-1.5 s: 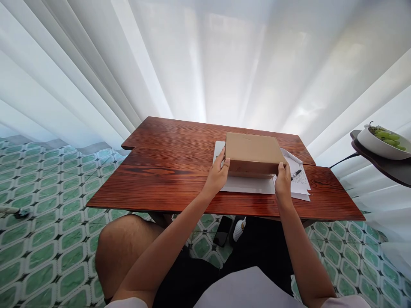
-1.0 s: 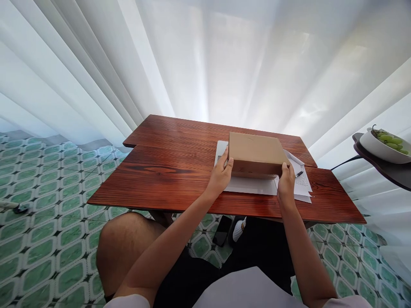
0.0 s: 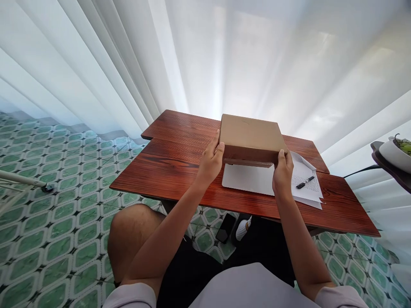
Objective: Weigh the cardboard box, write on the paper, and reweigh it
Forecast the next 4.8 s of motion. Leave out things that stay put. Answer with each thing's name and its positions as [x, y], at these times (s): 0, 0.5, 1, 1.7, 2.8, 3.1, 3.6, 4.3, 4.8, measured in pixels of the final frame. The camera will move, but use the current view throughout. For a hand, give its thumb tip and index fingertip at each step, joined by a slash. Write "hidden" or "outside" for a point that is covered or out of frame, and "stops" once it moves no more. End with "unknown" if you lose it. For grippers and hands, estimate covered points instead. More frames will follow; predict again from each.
brown cardboard box: [251, 139] [226, 134] [206, 138] [197, 145] stops
left hand: [222, 142]/[223, 131] [193, 136]/[194, 123] [170, 143]/[172, 130] [163, 148]/[164, 139] [158, 149]/[162, 140] [171, 156]/[163, 137] [254, 204]/[270, 201] [311, 216]/[317, 210] [311, 214]/[314, 209]
right hand: [283, 150]/[279, 143] [256, 142]/[255, 134] [235, 143]/[234, 135] [224, 148]/[223, 140] [236, 152]/[239, 142] [282, 155]/[281, 149] [314, 166]/[307, 166] [307, 174]/[303, 176] [313, 175]/[310, 181]

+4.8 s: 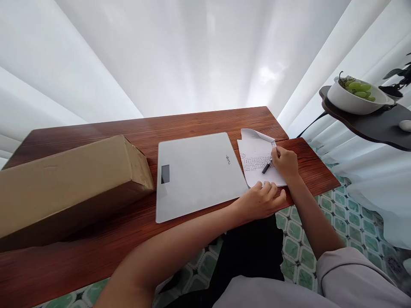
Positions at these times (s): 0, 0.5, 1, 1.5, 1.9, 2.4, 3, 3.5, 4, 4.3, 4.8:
black pen: [268, 164] [271, 160] [286, 164] [281, 164] [282, 163] [281, 163] [281, 162] [282, 162] [283, 161] [281, 161] [293, 161]
right hand: [274, 149]/[273, 156] [265, 153]/[269, 155] [260, 162]/[268, 168] [259, 161]/[266, 169] [259, 161]/[266, 169] [259, 161]/[265, 169] [260, 161]/[266, 169] [261, 160]/[266, 169] [261, 161]/[266, 169] [261, 161]/[266, 169] [274, 147]/[276, 154]

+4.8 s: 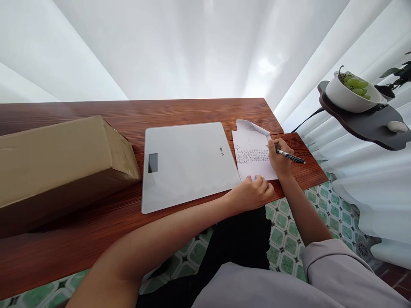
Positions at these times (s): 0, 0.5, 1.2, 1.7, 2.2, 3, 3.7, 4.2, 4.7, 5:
black pen: [287, 155] [262, 144] stops
left hand: [266, 193]/[267, 186] [267, 194]/[269, 185] [268, 200]/[270, 187] [238, 201]/[246, 196] outside unknown
right hand: [270, 140]/[270, 148] [268, 146]/[270, 139] [274, 140]/[270, 140] [276, 140]/[270, 142] [278, 140]/[269, 142] [286, 135]/[277, 139] [117, 162]/[125, 136] [101, 159]/[111, 143] [92, 162]/[103, 152] [98, 162]/[105, 151]

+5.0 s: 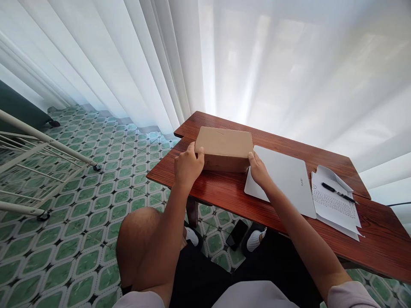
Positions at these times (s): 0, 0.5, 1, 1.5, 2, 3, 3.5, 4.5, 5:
brown cardboard box: [223, 149] [223, 147] [237, 143] [272, 148] [297, 155] [301, 166] [299, 167] [305, 167] [305, 167]
left hand: [200, 149]/[194, 143] [198, 147]/[193, 141] [205, 145]/[202, 135] [237, 149]/[234, 139] [262, 157]/[263, 144] [269, 165]/[272, 154] [267, 166]/[269, 157] [266, 163]/[272, 154] [288, 199]/[313, 196]
right hand: [249, 151]/[244, 147] [251, 150]/[244, 146] [268, 150]/[263, 144] [307, 158]/[300, 148] [334, 170]/[326, 159] [336, 180]/[326, 170] [334, 180]/[323, 171] [346, 207]/[329, 200] [251, 222]/[251, 223]

